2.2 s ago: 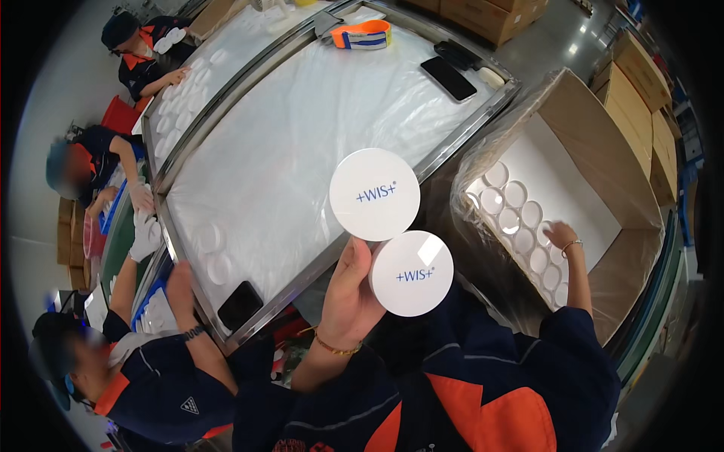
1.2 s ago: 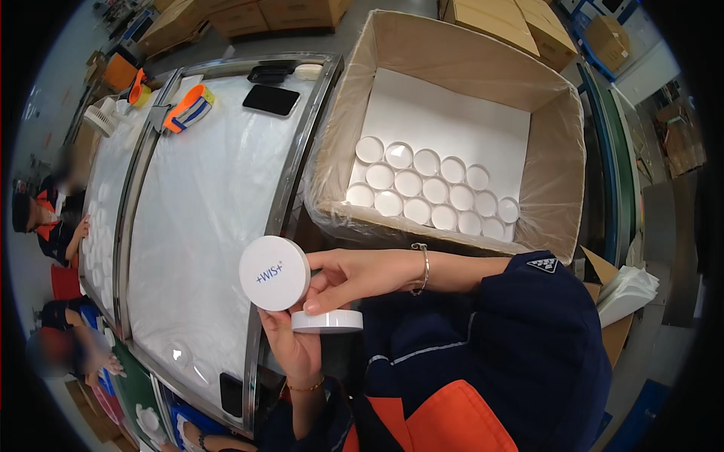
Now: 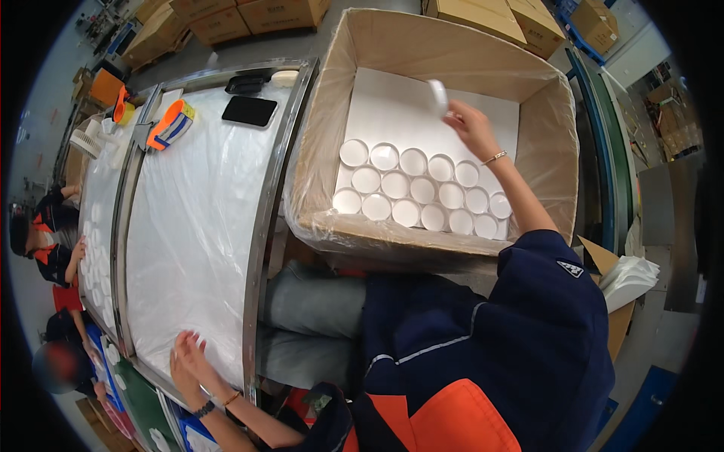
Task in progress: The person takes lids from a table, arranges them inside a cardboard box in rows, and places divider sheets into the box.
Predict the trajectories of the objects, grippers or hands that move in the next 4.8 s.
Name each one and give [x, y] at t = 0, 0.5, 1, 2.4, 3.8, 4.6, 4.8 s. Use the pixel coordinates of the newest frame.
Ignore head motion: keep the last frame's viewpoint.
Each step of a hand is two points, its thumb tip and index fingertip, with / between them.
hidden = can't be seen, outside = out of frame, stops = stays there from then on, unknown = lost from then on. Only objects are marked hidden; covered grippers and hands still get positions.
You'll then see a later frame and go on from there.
pair of white WIS lids: [438, 98] [473, 163] [469, 151] [429, 108] hidden hidden hidden
bunch of three white WIS lids: hidden hidden hidden hidden [194, 348] [207, 316] [210, 321]
left hand: [193, 337]/[191, 329] [191, 370]/[180, 368] [193, 369]/[182, 368] [193, 373]/[192, 377] [202, 354]/[189, 354] [195, 341]/[181, 340] [186, 361]/[175, 365]
right hand: [448, 123]/[446, 116] [489, 171]/[488, 157] [474, 160]/[477, 157] [435, 129]/[439, 126] [479, 140]/[486, 135] [218, 312]/[195, 312] [212, 316]/[190, 315]

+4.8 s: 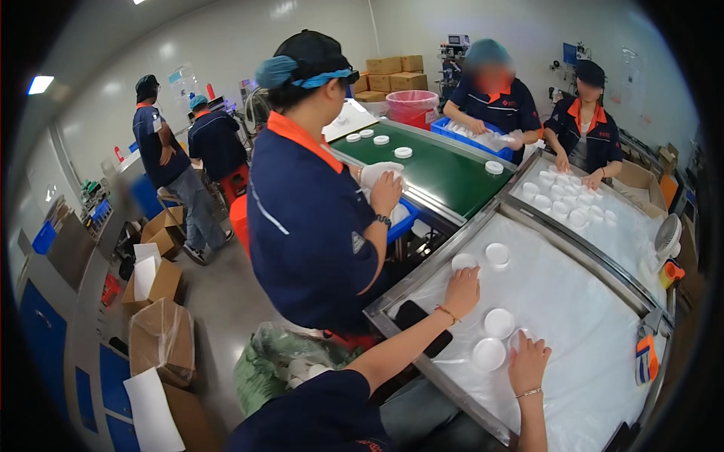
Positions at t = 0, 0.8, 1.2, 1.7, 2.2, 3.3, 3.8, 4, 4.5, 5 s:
bunch of three white WIS lids: [501, 339] [552, 351] [552, 349] [569, 366] outside hidden hidden hidden hidden hidden
bunch of three white WIS lids: [480, 261] [512, 306] [514, 312] [497, 313] [499, 298] [502, 344] [551, 420] outside hidden hidden
left hand: [481, 284]/[482, 268] [516, 321]/[516, 311] [515, 319]/[527, 309] [502, 317]/[503, 312] [498, 299]/[491, 283] [502, 338]/[516, 334] [557, 393]/[569, 395] [549, 428]/[563, 435] outside unknown
right hand: [510, 355]/[523, 332] [553, 361]/[557, 351] [554, 360]/[558, 350] [564, 376]/[571, 363] outside unknown

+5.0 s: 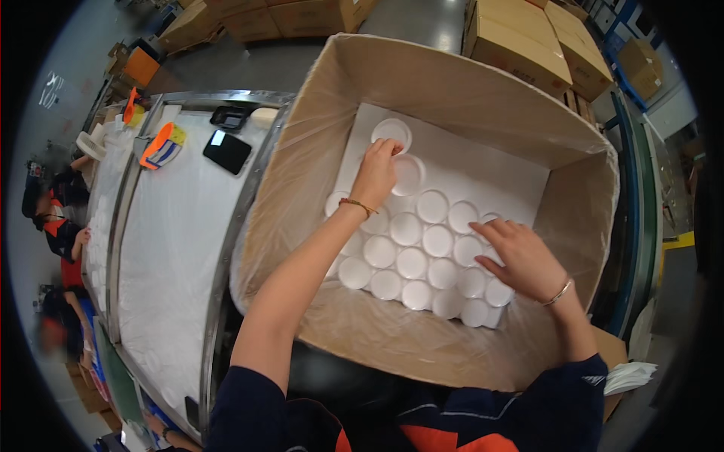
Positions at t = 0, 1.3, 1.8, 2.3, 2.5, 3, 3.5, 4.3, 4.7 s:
bunch of three white WIS lids: [395, 159] [371, 171] [293, 219] hidden hidden hidden hidden hidden hidden
bunch of three white WIS lids: hidden hidden hidden [161, 381] [166, 374] [169, 355] [184, 338] [181, 338] [188, 337]
left hand: [392, 163]/[401, 149] [364, 183]/[370, 165] [317, 287]/[321, 255] [185, 386]/[170, 383] [175, 371]/[163, 372] [173, 353]/[165, 349] [189, 331]/[182, 325] [194, 344]/[184, 343] [191, 342]/[183, 337]
right hand: [482, 260]/[479, 230] [499, 252]/[498, 223] [476, 226]/[472, 199] [392, 150]/[395, 128] [398, 146]/[401, 126] [391, 153]/[391, 131] [207, 299]/[179, 297] [192, 329]/[182, 325] [197, 331]/[182, 328]

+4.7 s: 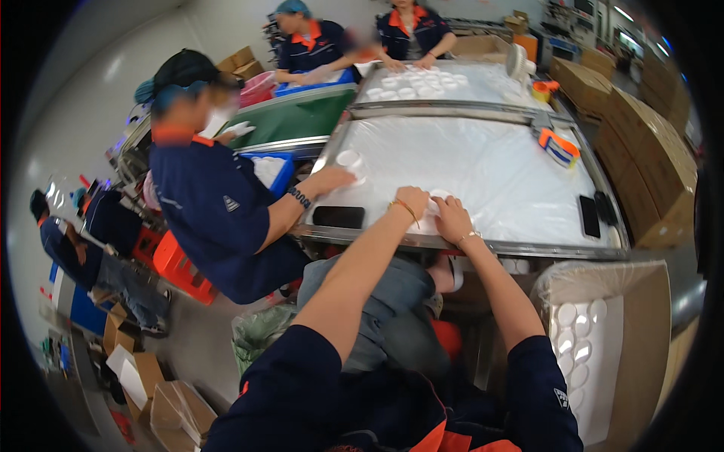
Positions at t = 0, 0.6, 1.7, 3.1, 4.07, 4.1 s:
bunch of three white WIS lids: [432, 209] [433, 211] [463, 204] [463, 209] [533, 218] [534, 220]
bunch of three white WIS lids: [351, 166] [351, 166] [351, 166] [360, 174] [399, 172] [398, 172]
left hand: [420, 210]/[420, 201] [416, 217]/[425, 203] [397, 185]/[407, 176] [380, 168]/[372, 160] [395, 176]/[397, 170] [395, 176]/[397, 170]
right hand: [441, 218]/[437, 201] [441, 224]/[443, 202] [468, 212]/[470, 207] [473, 215]/[475, 208] [547, 246]/[529, 217] [548, 248]/[530, 218]

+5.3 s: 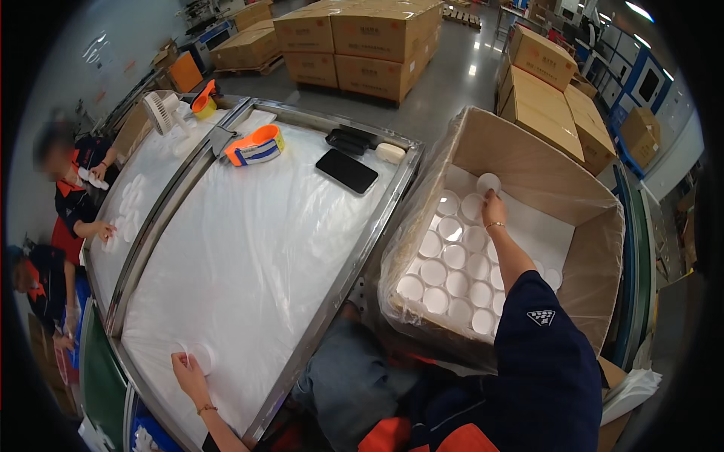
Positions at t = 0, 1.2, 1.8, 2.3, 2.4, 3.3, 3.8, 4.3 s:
bunch of three white WIS lids: [196, 359] [233, 343] [240, 336] [247, 334] [246, 336] [284, 379] [290, 400] [508, 188]
left hand: [189, 356]/[186, 358] [246, 332]/[245, 324] [255, 337]/[251, 336] [254, 327]/[247, 318] [249, 324]/[245, 318] [222, 326]/[223, 321] [221, 329]/[222, 323] [230, 329]/[231, 322]
right hand: [485, 201]/[486, 196] [325, 267]/[302, 245] [272, 319]/[258, 314] [269, 320]/[243, 305] [270, 320]/[246, 308] [376, 350]/[323, 315] [387, 366]/[326, 335] [516, 193]/[513, 182]

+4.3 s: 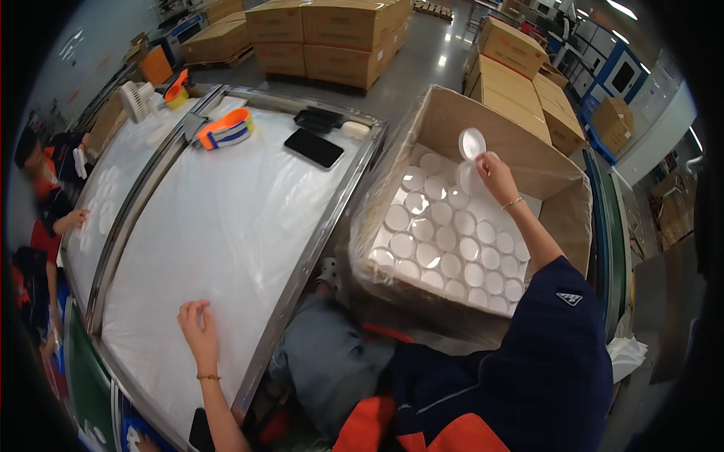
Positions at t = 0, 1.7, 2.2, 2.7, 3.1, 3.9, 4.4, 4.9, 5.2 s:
white round lid: hidden hidden [151, 357] [151, 357] [153, 365] [189, 296] [190, 295] [168, 328] [164, 343]
left hand: [208, 311]/[209, 304] [217, 303]/[217, 299] [216, 301]/[216, 298] [218, 297]/[218, 294] [156, 339]/[139, 340] [209, 298]/[205, 299] [211, 295]/[206, 292] [169, 324]/[161, 320] [159, 355]/[144, 353]
right hand: [481, 168]/[478, 157] [473, 199]/[474, 189] [458, 198]/[462, 187] [459, 193]/[460, 181] [447, 201]/[453, 183] [475, 212]/[481, 201] [487, 211]/[498, 202] [491, 167]/[506, 160] [496, 163]/[512, 158]

